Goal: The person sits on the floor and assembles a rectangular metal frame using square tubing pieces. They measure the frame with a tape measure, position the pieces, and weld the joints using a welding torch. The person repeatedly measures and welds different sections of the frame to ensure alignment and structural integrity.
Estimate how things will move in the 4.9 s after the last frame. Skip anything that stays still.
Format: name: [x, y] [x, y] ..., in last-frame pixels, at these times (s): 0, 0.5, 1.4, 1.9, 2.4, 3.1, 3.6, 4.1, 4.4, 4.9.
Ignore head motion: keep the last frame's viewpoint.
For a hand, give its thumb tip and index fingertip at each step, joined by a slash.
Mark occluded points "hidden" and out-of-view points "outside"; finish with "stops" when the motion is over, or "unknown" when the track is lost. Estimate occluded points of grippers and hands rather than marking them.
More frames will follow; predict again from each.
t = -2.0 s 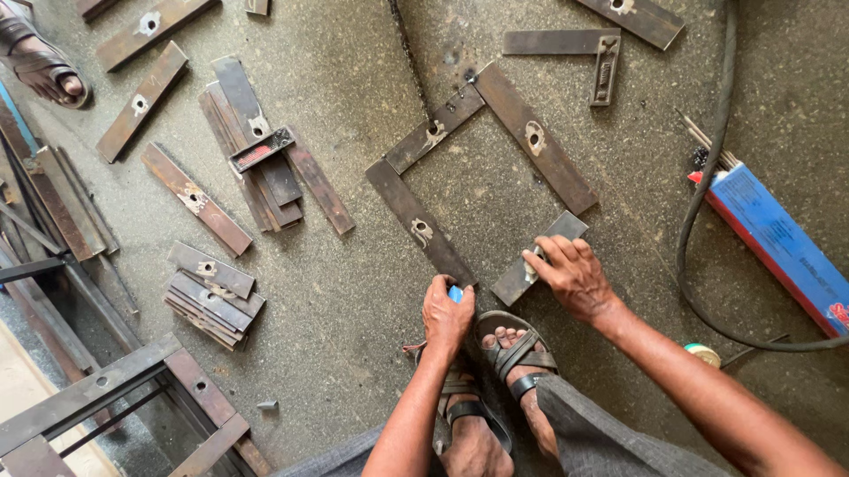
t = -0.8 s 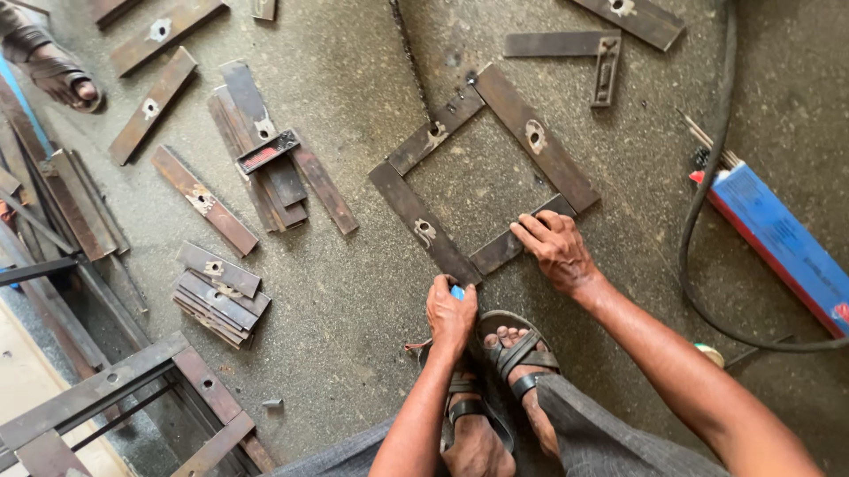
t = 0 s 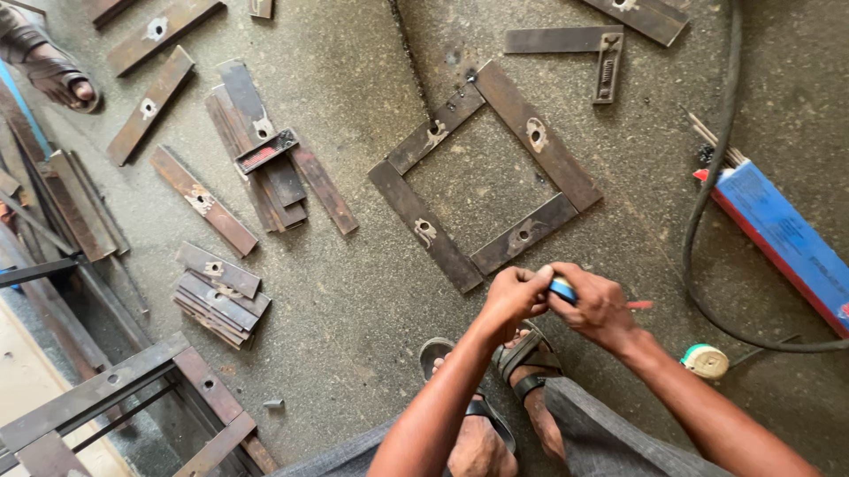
short flat metal bar with hole: [524, 235] [524, 235] [538, 241] stops
blue tape measure: [562, 289] [649, 288] [627, 267] [627, 268] [642, 288] [660, 315] stops
welding electrode holder with rod and cable: hidden hidden hidden hidden hidden outside outside [701, 377] [680, 372] [679, 372]
left hand: [550, 267]/[544, 283] [521, 248]/[488, 230] [527, 269]/[508, 239] [528, 269]/[509, 240] [528, 268]/[511, 240] [526, 260]/[509, 233] stops
right hand: [546, 290]/[551, 265] [636, 290]/[644, 270] [612, 271]/[620, 262] [611, 272]/[622, 265] [621, 296]/[633, 267] [840, 311]/outside [840, 337]/outside [642, 389]/[723, 346] [636, 384]/[693, 332] [642, 388]/[687, 344]

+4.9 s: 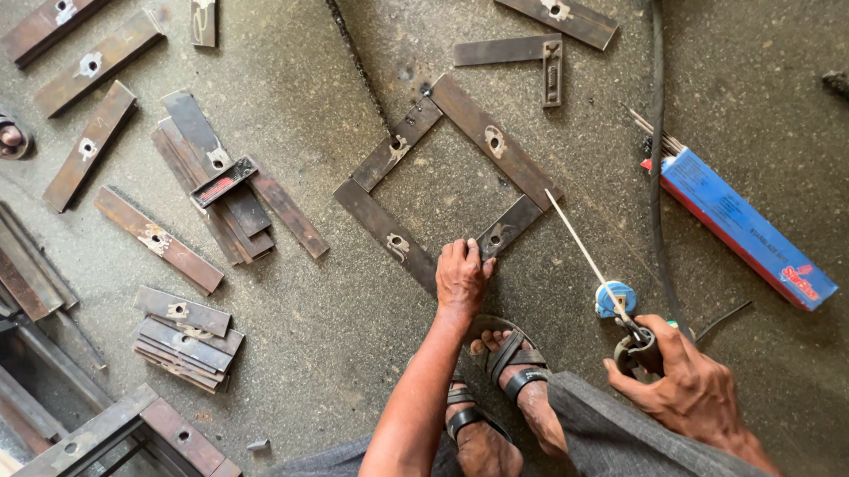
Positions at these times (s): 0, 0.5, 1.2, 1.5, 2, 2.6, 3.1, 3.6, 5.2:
welding electrode holder with rod and cable: [639, 348] [644, 349] [650, 349] [647, 347] [644, 350] [648, 367] [647, 367] [645, 366] [749, 159]
right hand: [610, 370]/[643, 321] [612, 369]/[649, 318] [617, 370]/[654, 314] [612, 371]/[650, 313] [612, 367]/[644, 317] [618, 385]/[649, 327] [617, 386]/[643, 328] [620, 379]/[648, 326] [728, 196]/[773, 140]

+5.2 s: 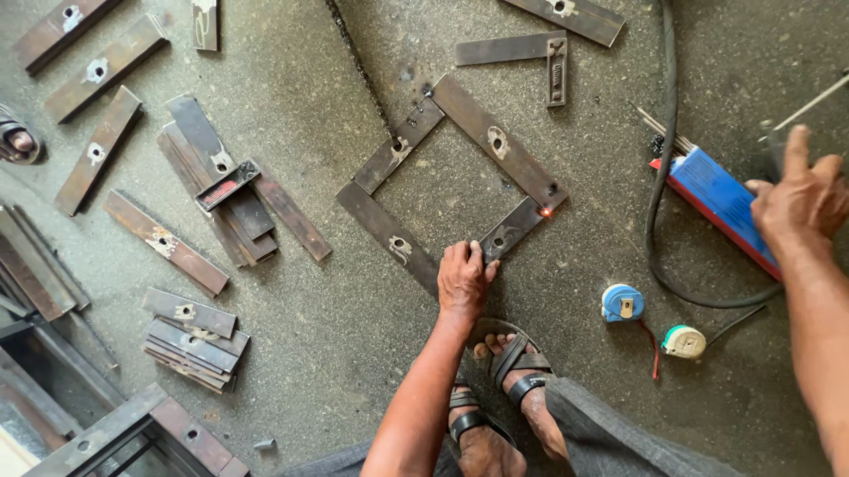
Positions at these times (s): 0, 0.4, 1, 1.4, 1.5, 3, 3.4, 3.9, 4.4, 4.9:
blue tape measure: [622, 303] [622, 303] [622, 303] [622, 303] [622, 303] [476, 322] [467, 329] [398, 323] stops
left hand: [495, 266]/[475, 242] [486, 264]/[472, 245] [425, 281]/[411, 286] [427, 277]/[413, 286] [426, 275]/[414, 286] [517, 332]/[450, 271] [478, 330]/[461, 290] [417, 311]/[405, 312] stops
right hand: [754, 192]/[807, 133] [725, 214]/[764, 178] [487, 262]/[474, 237] [481, 261]/[471, 237] [477, 263]/[468, 239] [490, 303]/[467, 303] [491, 299]/[494, 303] [537, 171]/[545, 168] [441, 309]/[477, 291] [442, 316]/[476, 285]

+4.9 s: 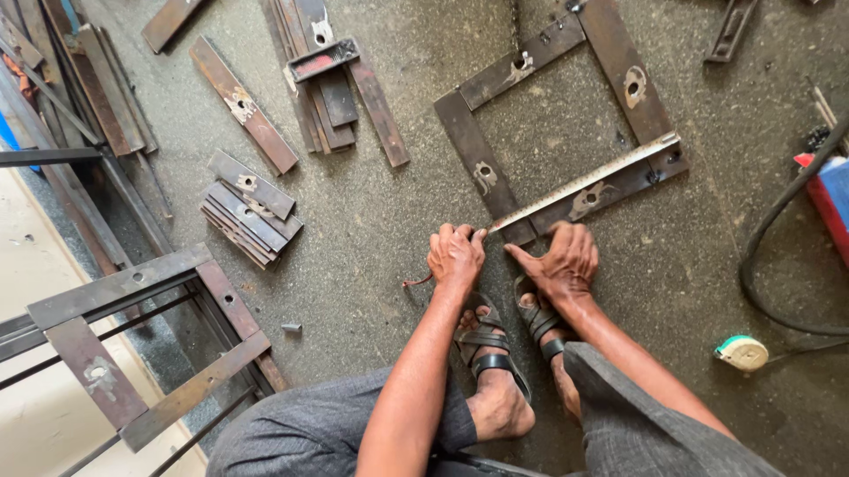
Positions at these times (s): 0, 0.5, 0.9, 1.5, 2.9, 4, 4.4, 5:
right hand: [508, 251]/[556, 230] [514, 247]/[575, 205] stops

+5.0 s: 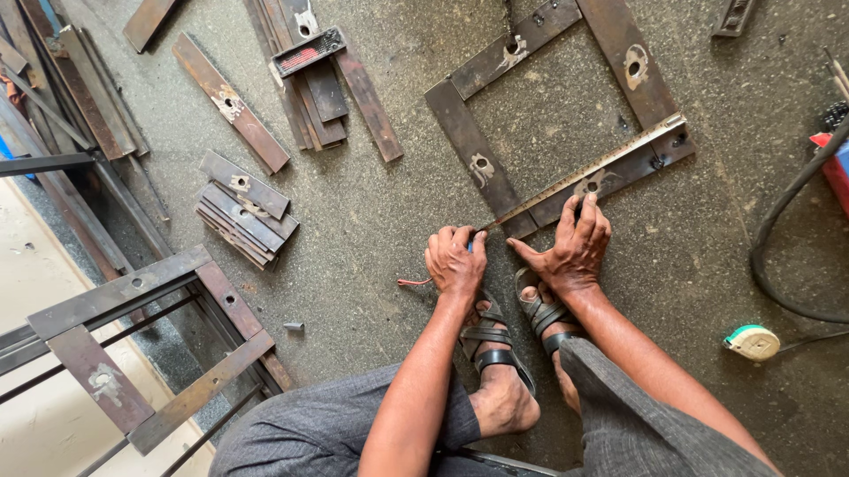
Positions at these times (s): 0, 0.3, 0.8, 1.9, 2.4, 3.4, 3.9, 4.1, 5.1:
short flat metal bar with hole: [592, 187] [592, 187] [594, 184] [599, 186] [598, 184] [600, 186] [603, 184] [607, 185] [609, 188]
blue tape measure: [470, 242] [469, 242] [468, 236] [413, 134] [414, 133] [425, 158] [480, 235] stops
left hand: [483, 235]/[474, 233] [483, 234]/[473, 233] [485, 229]/[473, 229] [432, 131]/[418, 136] [433, 130]/[417, 138] [443, 153]/[431, 156] [498, 227]/[487, 228] stops

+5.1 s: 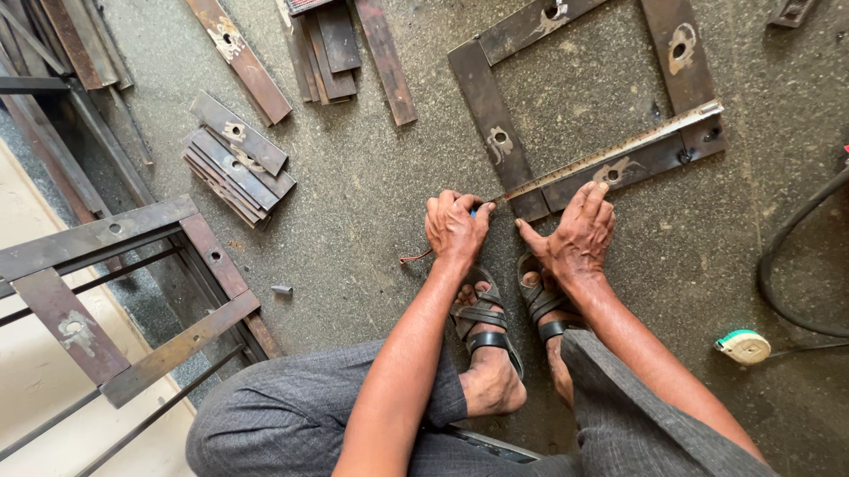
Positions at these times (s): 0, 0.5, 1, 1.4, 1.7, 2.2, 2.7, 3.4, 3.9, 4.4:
blue tape measure: [472, 211] [472, 210] [477, 204] [493, 203] [517, 239] [584, 249] [613, 255] [600, 251] [593, 251] [602, 247]
left hand: [493, 207]/[481, 206] [492, 207]/[480, 205] [503, 195]/[487, 186] [511, 185]/[493, 185] [509, 204]/[511, 221] [531, 176]/[528, 207] [514, 165]/[491, 166] [518, 180]/[496, 181] stops
right hand: [520, 224]/[591, 182] [521, 225]/[592, 183] [521, 224]/[591, 182] [520, 221]/[592, 178] [525, 234]/[564, 191] [576, 258]/[583, 230] [601, 254]/[614, 239] [593, 249]/[604, 241] [585, 250]/[597, 246] [598, 245]/[605, 237]

